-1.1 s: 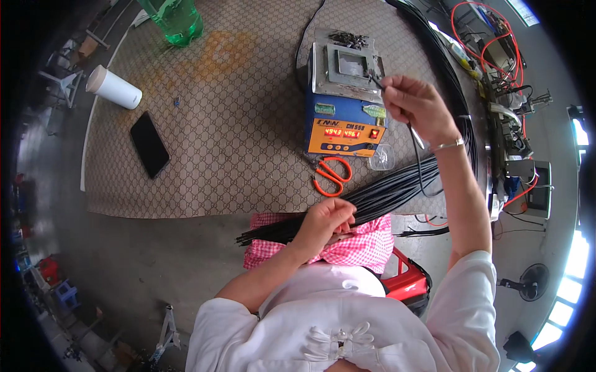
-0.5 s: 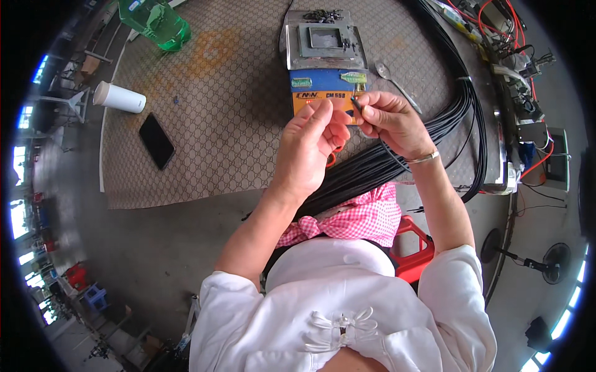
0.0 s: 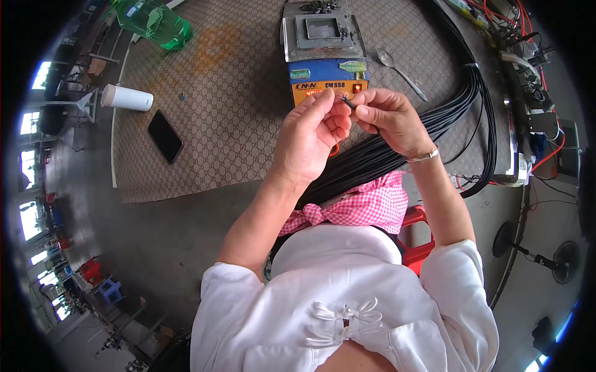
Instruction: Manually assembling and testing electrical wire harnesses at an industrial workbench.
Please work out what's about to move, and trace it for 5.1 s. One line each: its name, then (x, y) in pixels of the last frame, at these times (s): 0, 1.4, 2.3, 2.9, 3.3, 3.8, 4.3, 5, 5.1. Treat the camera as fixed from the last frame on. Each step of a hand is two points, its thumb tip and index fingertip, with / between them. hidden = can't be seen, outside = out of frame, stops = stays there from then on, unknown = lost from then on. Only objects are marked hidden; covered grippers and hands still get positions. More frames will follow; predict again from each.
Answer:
single black cable: (377, 127) (422, 189) (482, 140) hidden hidden hidden hidden hidden hidden
single black cable: hidden hidden hidden hidden hidden (353, 169) (364, 165) (447, 55) (445, 59)
left hand: (322, 90)/(339, 99) (367, 149)/(371, 137) (384, 168)/(384, 163) (418, 152)/(418, 129) (322, 186)/(320, 188) (316, 190)/(316, 190) (304, 148)/(310, 153) (481, 242)/(486, 244) (482, 237)/(487, 238)
right hand: (361, 107)/(353, 103) (398, 163)/(397, 170) (472, 116)/(468, 122) (474, 93)/(471, 93) (478, 109)/(480, 107) (371, 174)/(368, 165) (342, 167)/(344, 158) outside outside

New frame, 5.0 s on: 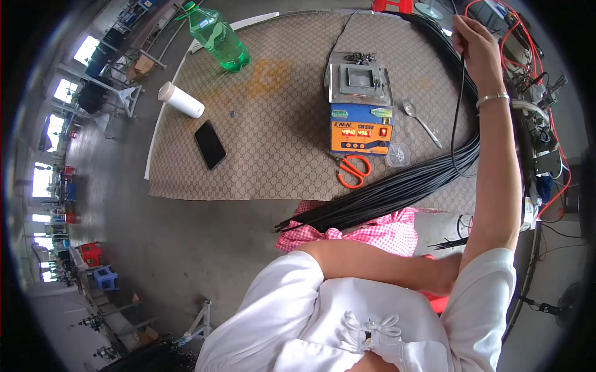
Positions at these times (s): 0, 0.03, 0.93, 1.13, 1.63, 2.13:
single black cable: (458, 107) (457, 110) (446, 125) (444, 128) (437, 170) (431, 196)
left hand: (483, 270)/(488, 274) (484, 264)/(489, 268) (474, 264)/(474, 263) (481, 265)/(478, 266) (415, 174)/(415, 174) (384, 131)/(387, 131)
right hand: (460, 17)/(455, 18) (457, 19)/(452, 20) (423, 35)/(422, 43) (420, 39)/(418, 44) (422, 117)/(418, 116) (406, 157)/(407, 154)

